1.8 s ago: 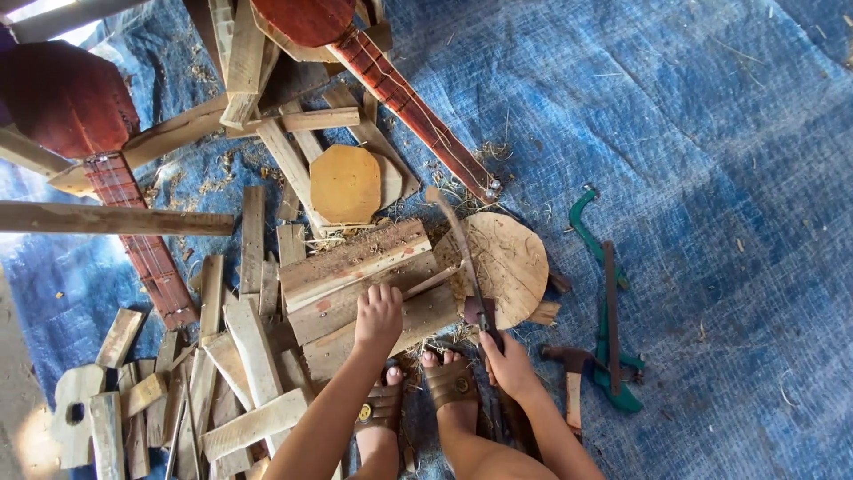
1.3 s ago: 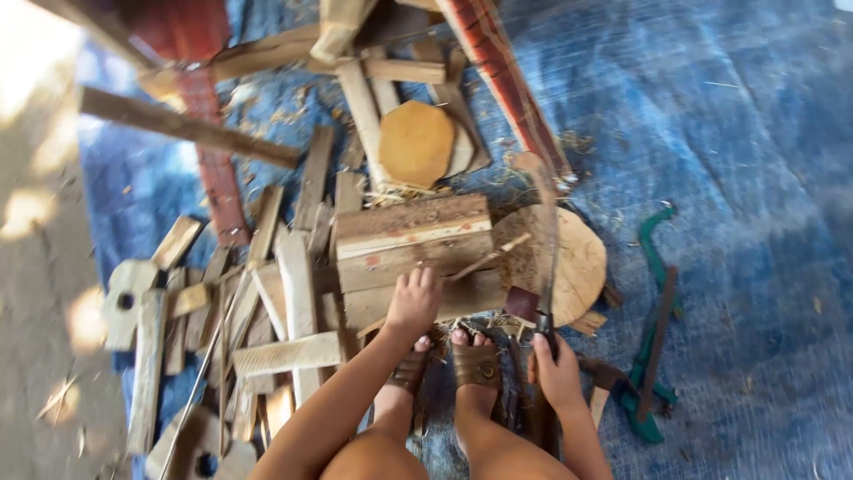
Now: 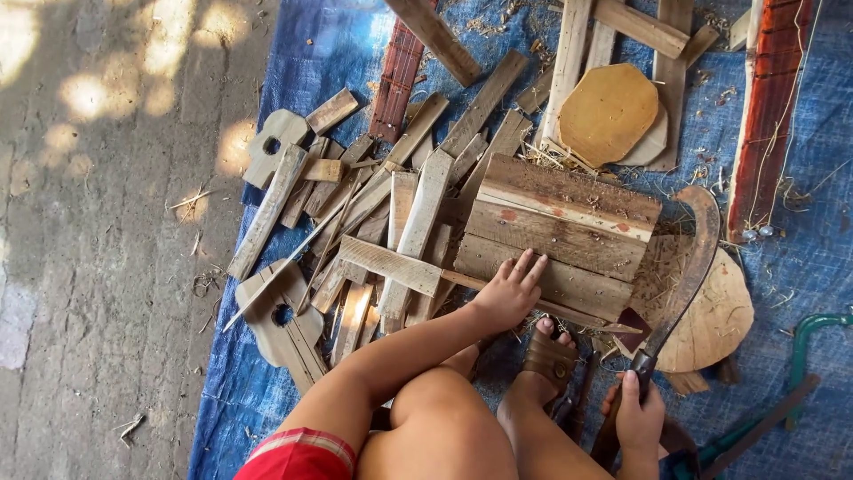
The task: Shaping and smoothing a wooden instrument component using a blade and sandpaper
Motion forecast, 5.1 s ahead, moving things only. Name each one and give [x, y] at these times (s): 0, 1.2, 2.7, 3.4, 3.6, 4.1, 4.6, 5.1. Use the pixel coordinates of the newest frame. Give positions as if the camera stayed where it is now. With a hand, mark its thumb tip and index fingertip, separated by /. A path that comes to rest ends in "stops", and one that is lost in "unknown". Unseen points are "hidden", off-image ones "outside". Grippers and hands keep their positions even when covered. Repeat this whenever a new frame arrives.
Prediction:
long-handled curved blade: [658, 340] [662, 343] [678, 349] stops
wide wooden plank with attached strip: [554, 240] [554, 240] [589, 280] [572, 305] [583, 310] stops
thin pointed wooden stick: [536, 303] [457, 221] [451, 222] stops
left hand: [530, 301]/[528, 287] [451, 240]/[442, 225] [521, 297]/[527, 300] [519, 352]/[518, 353] [511, 349]/[511, 347] [499, 335]/[499, 331] [500, 331]/[503, 330] [512, 331]/[520, 329]
right hand: [633, 374]/[621, 378] [633, 381]/[655, 393] [660, 325]/[648, 317] [588, 309]/[583, 310] [594, 323]/[597, 318] [578, 328]/[579, 328] [582, 328]/[577, 328] [631, 320]/[613, 321]

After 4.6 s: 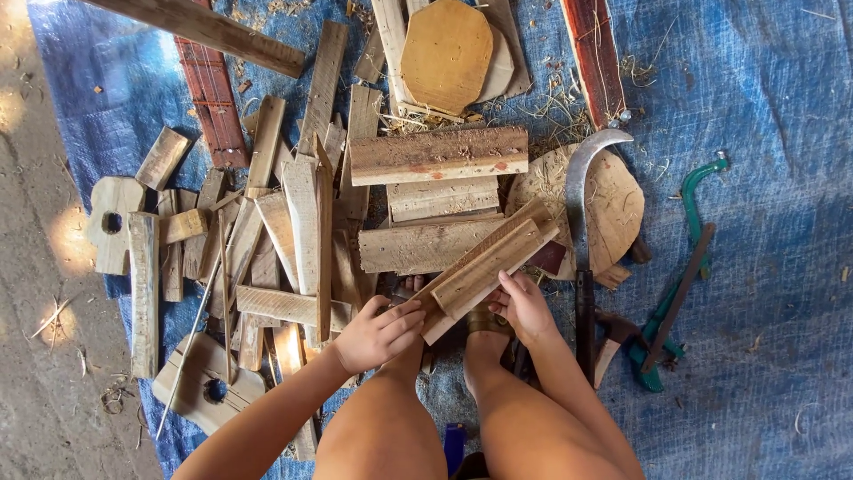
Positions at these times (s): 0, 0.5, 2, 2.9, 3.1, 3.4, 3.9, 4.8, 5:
wide wooden plank with attached strip: [485, 269] [486, 268] [476, 260] [423, 206] [424, 206] [436, 204] [444, 202] [448, 197] [447, 196]
left hand: [416, 331]/[422, 325] [425, 330]/[433, 322] [422, 325]/[429, 317] [341, 219]/[336, 216] [341, 217]/[337, 216] [350, 216]/[346, 216] [364, 211]/[358, 210] [371, 208]/[362, 208] [371, 206]/[362, 207]
right hand: [502, 274]/[500, 273] [537, 251]/[525, 256] [528, 202]/[516, 191] [505, 203]/[511, 191] [507, 202]/[512, 189] [515, 197]/[523, 187] [525, 198]/[532, 187] [529, 193]/[537, 196] [527, 191]/[534, 197]

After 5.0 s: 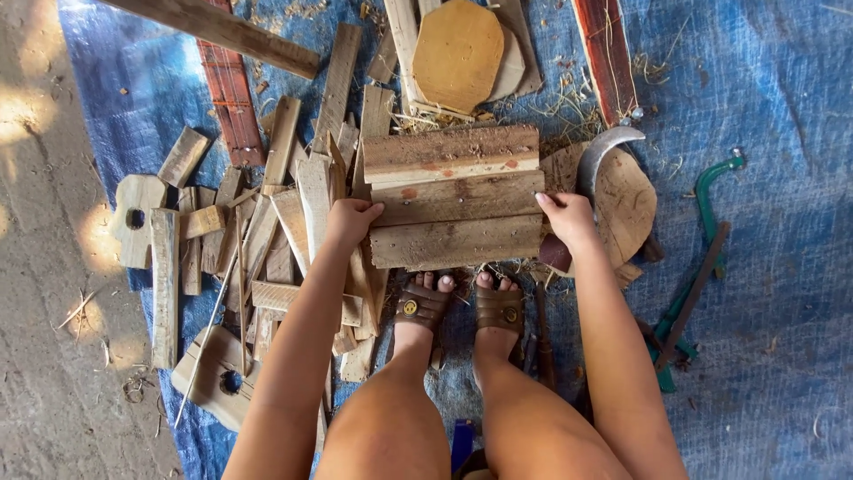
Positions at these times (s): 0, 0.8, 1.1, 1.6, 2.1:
wide wooden plank with attached strip: [457, 199] [458, 212] [474, 199] [484, 198] [484, 198]
left hand: [382, 208]/[373, 209] [430, 227]/[419, 193] [443, 226]/[419, 183] [447, 211]/[422, 180] [455, 221]/[425, 180]
right hand: [538, 195]/[545, 201] [490, 214]/[502, 196] [519, 212]/[526, 194] [639, 341]/[640, 344] [610, 360]/[610, 367]

